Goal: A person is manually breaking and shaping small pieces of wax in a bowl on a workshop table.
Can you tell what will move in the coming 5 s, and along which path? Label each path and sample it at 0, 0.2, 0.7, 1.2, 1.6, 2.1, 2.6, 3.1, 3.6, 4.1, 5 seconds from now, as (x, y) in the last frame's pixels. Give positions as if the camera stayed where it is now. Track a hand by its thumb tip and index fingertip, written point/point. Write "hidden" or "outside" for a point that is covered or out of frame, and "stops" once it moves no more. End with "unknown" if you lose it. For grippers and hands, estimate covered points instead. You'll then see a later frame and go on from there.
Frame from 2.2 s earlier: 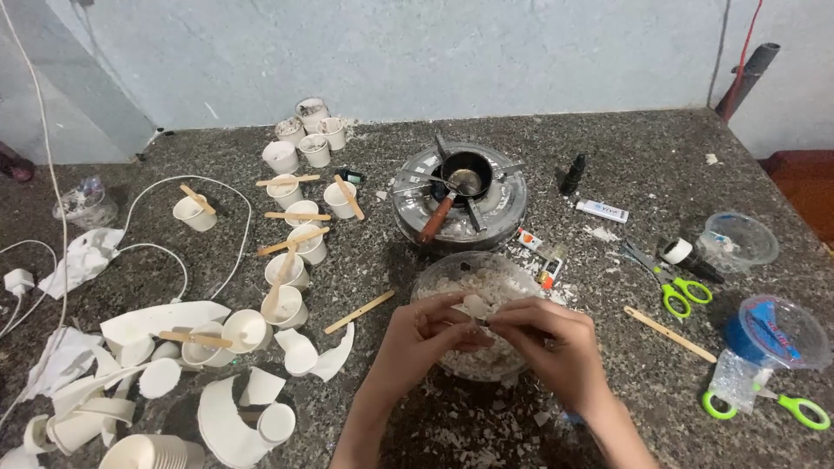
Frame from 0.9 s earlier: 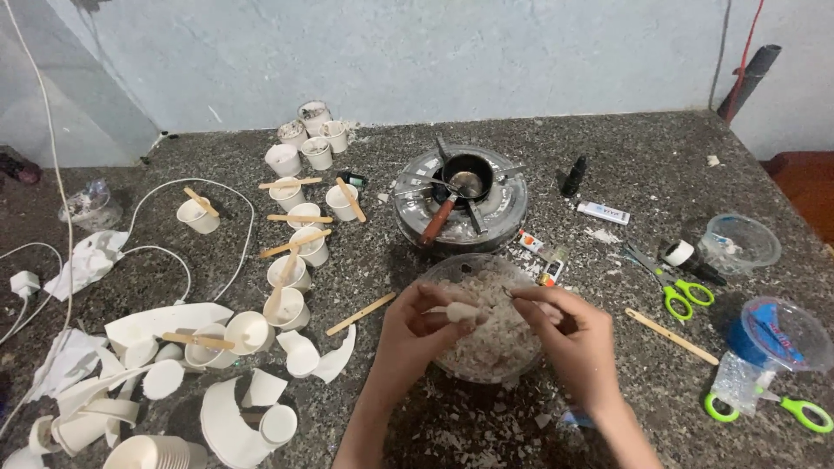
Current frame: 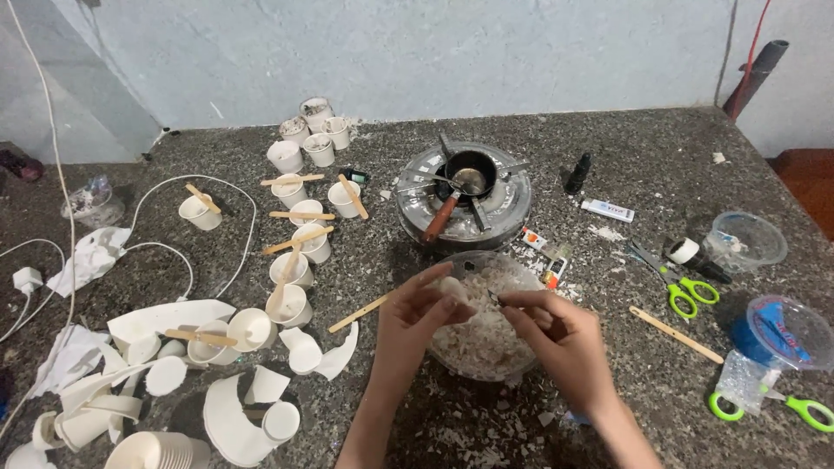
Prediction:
small white wax chunk: (451, 289) (454, 293) (466, 301) (471, 305) (475, 310) (476, 309) (475, 308) (475, 310) (479, 316) stops
slim metal craft knife with black grip: (503, 302) (500, 310) (494, 319) (500, 320) (501, 322) (502, 323) (498, 325) (498, 322) (499, 314) (500, 316) (497, 326)
left hand: (455, 299)/(455, 267) (450, 298)/(455, 271) (458, 301)/(469, 283) (478, 328)/(473, 287) (481, 331)/(479, 293) (479, 331)/(477, 293) (476, 328)/(475, 292) (478, 329)/(475, 293) stops
right hand: (507, 317)/(500, 303) (503, 323)/(494, 310) (496, 330)/(490, 314) (499, 330)/(494, 315) (502, 328)/(494, 319) (504, 327)/(495, 321) (495, 335)/(489, 322) (495, 328)/(488, 320) (501, 326)/(494, 321) (499, 327)/(492, 320) (488, 332)/(486, 322)

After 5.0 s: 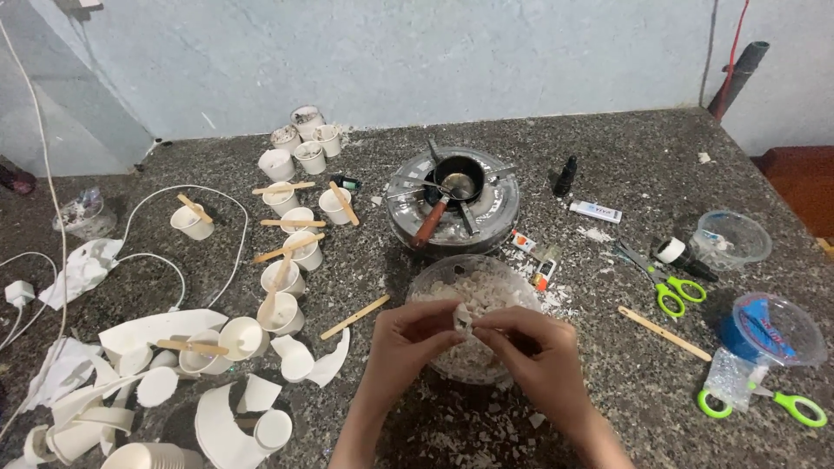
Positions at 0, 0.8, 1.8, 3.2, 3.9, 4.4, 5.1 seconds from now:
slim metal craft knife with black grip: (485, 328) (484, 325) (486, 324) (488, 318) (512, 335) stops
right hand: (476, 334)/(473, 325) (480, 332)/(475, 325) (482, 332)/(477, 323) (484, 315)/(482, 310) unknown

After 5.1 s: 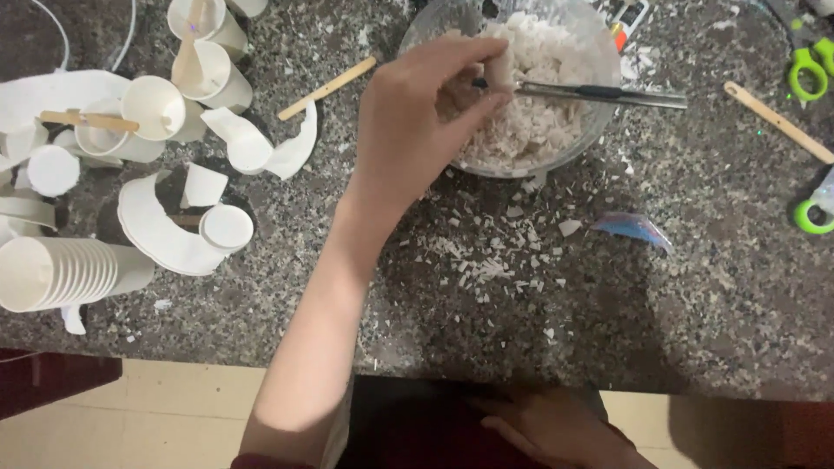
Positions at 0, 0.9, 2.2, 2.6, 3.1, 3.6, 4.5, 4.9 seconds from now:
small white wax chunk: (499, 69) (502, 68) (498, 53) (485, 32) (490, 37) (503, 55) stops
slim metal craft knife with black grip: (593, 94) (593, 94) (593, 94) (593, 94) (583, 77) (599, 79) stops
left hand: (506, 91)/(503, 51) (509, 91)/(510, 57) (505, 83)/(497, 30) (497, 60)/(482, 4) (500, 67)/(486, 8) (515, 87)/(506, 33) (511, 90)/(503, 32) (511, 88)/(499, 30)
right hand: (487, 422)/(470, 403) (483, 409)/(497, 410) (602, 433)/(561, 425) (603, 129)/(604, 87) (564, 101)/(567, 53) (433, 419)/(444, 379) (434, 433)/(436, 374) (472, 455)/(452, 404)

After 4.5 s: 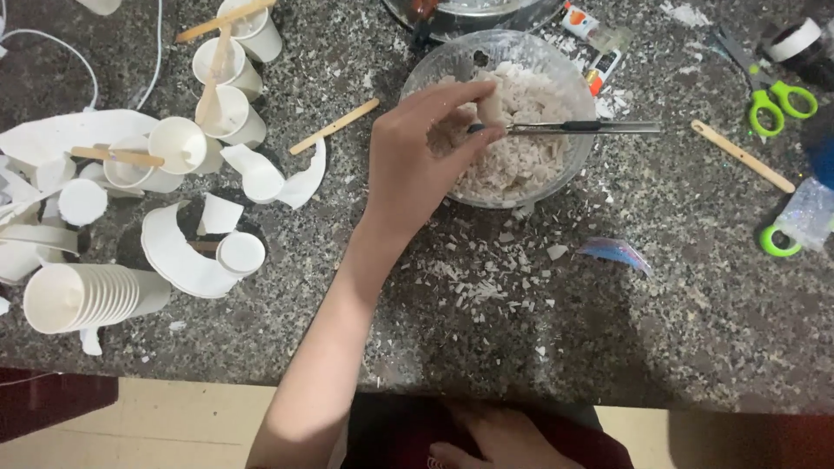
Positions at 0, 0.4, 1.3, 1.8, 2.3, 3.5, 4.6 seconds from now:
small white wax chunk: (491, 108) (491, 106) (469, 75) (477, 84) (470, 90) (492, 117) (487, 119)
slim metal craft knife with black grip: (576, 126) (576, 126) (576, 126) (546, 103) (542, 119) (541, 126) (526, 134)
left hand: (499, 134)/(490, 87) (499, 132)/(487, 86) (479, 103)/(460, 50) (486, 113)/(475, 62) (483, 117)/(469, 53) (491, 147)/(489, 88) (493, 145)/(487, 93)
right hand: (434, 451)/(435, 394) outside/(451, 422) (593, 178)/(609, 158) (561, 131)/(549, 110) (545, 112)/(510, 93) (531, 127)/(518, 117) (530, 133)/(513, 123)

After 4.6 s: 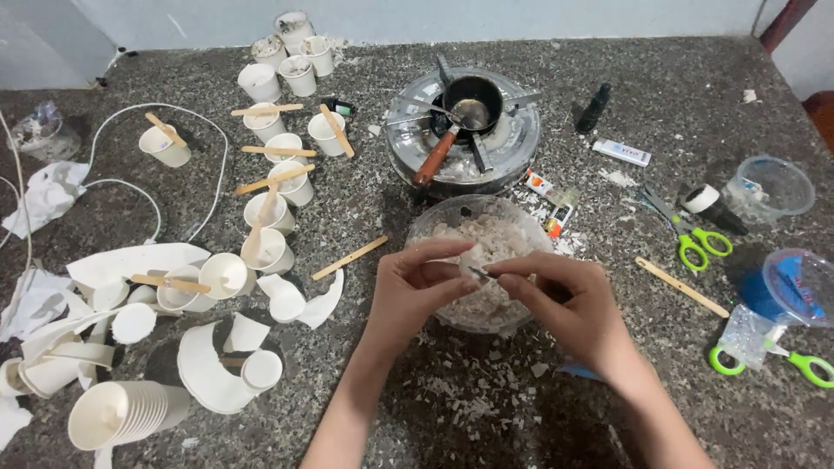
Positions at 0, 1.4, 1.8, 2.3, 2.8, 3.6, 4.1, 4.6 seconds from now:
slim metal craft knife with black grip: (500, 278) (523, 273) (521, 274) (519, 276) (515, 274) (512, 283) (516, 252) (510, 273)
left hand: (476, 284)/(471, 246) (477, 281)/(475, 250) (478, 280)/(476, 250) (479, 281)/(476, 251) (473, 275)/(468, 239) (474, 288)/(470, 253) (472, 265)/(471, 233) (474, 259)/(477, 243)
right hand: (503, 279)/(490, 271) (506, 265)/(494, 254) (509, 265)/(498, 249) (510, 270)/(496, 255) (503, 273)/(492, 258) (493, 278)/(491, 274) (515, 259)/(507, 251) (502, 264)/(495, 257)

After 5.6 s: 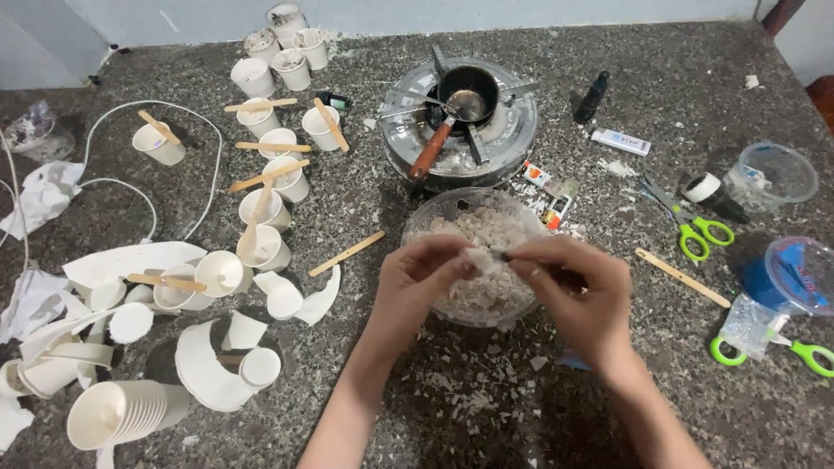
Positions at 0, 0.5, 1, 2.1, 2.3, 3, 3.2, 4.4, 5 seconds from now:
small white wax chunk: (477, 259) (470, 255) (471, 256) (474, 253) (473, 255) (477, 253) (478, 250) (471, 230) (471, 231)
slim metal craft knife with black grip: (524, 263) (516, 269) (516, 273) (507, 261) (507, 267) (504, 263) (504, 262) (497, 240) (496, 240)
left hand: (471, 262)/(474, 247) (465, 254)/(467, 242) (466, 262)/(470, 245) (468, 260)/(473, 244) (467, 260)/(472, 244) (473, 260)/(471, 248) (473, 259)/(471, 245) (471, 244)/(467, 232) (473, 243)/(469, 234)
right hand: (514, 262)/(509, 256) (504, 262)/(495, 256) (502, 274)/(494, 239) (505, 267)/(487, 245) (502, 271)/(485, 252) (499, 270)/(482, 245) (505, 271)/(480, 247) (497, 245)/(479, 225) (494, 248)/(475, 225)

